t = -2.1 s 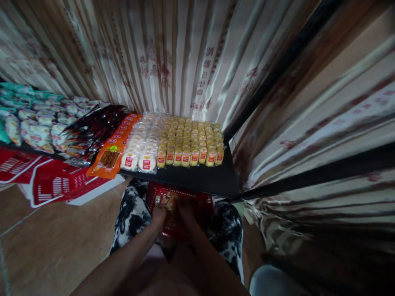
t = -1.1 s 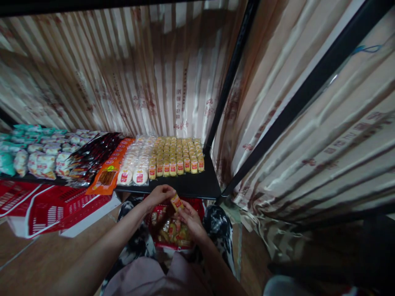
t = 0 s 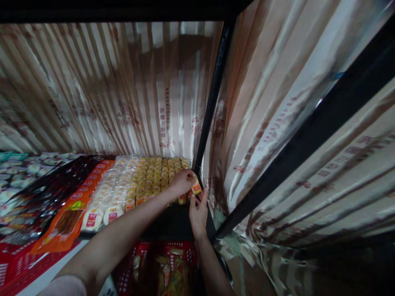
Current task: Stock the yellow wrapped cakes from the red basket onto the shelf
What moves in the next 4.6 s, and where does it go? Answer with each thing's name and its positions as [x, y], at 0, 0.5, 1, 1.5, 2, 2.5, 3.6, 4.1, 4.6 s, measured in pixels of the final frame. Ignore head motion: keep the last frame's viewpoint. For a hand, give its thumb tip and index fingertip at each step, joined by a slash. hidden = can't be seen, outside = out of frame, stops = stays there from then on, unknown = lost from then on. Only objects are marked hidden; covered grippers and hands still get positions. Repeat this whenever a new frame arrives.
yellow wrapped cake: [196, 186] [195, 164] [193, 164] [193, 167] [192, 165] stops
left hand: [192, 179]/[195, 177] [193, 159]/[195, 158] [194, 158]/[196, 159] [192, 162]/[195, 164] [191, 159]/[194, 160] [175, 257]/[185, 254] unknown
right hand: [194, 195]/[204, 187] [188, 191]/[196, 185] [187, 193]/[193, 187] [187, 193]/[192, 186] [188, 192]/[193, 186] [188, 191]/[195, 184] unknown

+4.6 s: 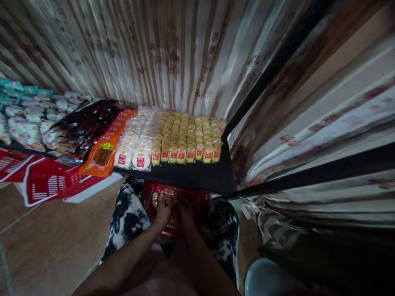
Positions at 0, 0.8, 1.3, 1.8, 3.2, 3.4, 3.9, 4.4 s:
yellow wrapped cake: [175, 209] [179, 202] [191, 198] [197, 200] [217, 166] [228, 154] [239, 129] [231, 127]
left hand: [170, 202]/[171, 202] [178, 199]/[175, 193] [183, 191]/[183, 186] unknown
right hand: [177, 201]/[177, 197] [185, 212]/[184, 206] [198, 207]/[195, 193] [209, 196]/[202, 192] [223, 174]/[218, 171] [231, 163]/[235, 155] [236, 140]/[241, 133] [229, 138]/[228, 136]

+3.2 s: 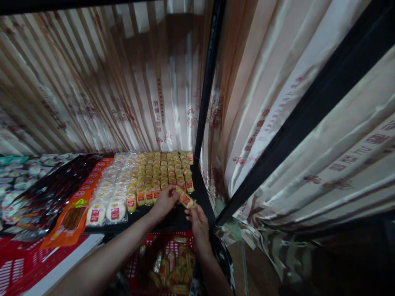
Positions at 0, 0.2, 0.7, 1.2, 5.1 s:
yellow wrapped cake: [185, 198] [191, 185] [198, 160] [194, 159] [190, 158]
left hand: [181, 193]/[181, 192] [186, 180]/[189, 175] [195, 158]/[199, 153] [192, 160]/[195, 158] [148, 262]/[151, 251]
right hand: [192, 205]/[190, 202] [195, 192]/[199, 183] [198, 168]/[202, 161] [195, 167]/[195, 164] unknown

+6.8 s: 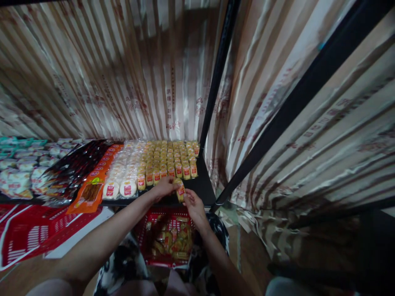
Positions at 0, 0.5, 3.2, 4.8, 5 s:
yellow wrapped cake: [180, 191] [200, 157] hidden [196, 152] [196, 152]
left hand: [181, 186]/[180, 187] [198, 156]/[201, 150] [205, 167]/[206, 170] unknown
right hand: [184, 193]/[182, 191] [200, 169]/[204, 159] [205, 168]/[203, 165] [175, 240]/[173, 238] [173, 236]/[172, 235]

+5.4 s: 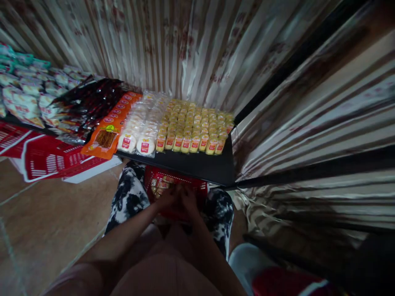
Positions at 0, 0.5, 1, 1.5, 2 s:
yellow wrapped cake: hidden [186, 188] [201, 175] [218, 159] [238, 141]
left hand: [180, 193]/[181, 192] [183, 193]/[185, 187] [197, 179]/[197, 176] [218, 157]/[219, 152] [235, 139]/[238, 137]
right hand: [181, 189]/[180, 186] [190, 189]/[190, 184] [203, 182]/[201, 174] [221, 163]/[220, 156] [241, 147]/[246, 141]

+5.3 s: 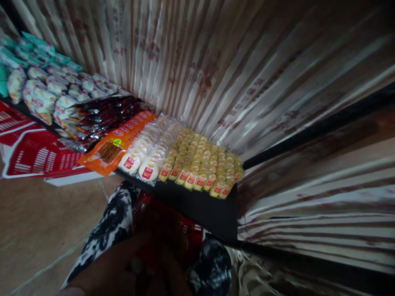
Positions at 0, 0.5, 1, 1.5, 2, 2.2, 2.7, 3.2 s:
yellow wrapped cake: hidden hidden hidden [171, 228] [190, 231] [192, 228] [211, 219] [245, 204]
right hand: [155, 242]/[156, 237] [152, 240]/[155, 235] [166, 234]/[162, 234] [177, 238]/[175, 229] [198, 241]/[195, 230] [200, 239]/[195, 229] [208, 229]/[212, 218] [235, 212]/[242, 204]

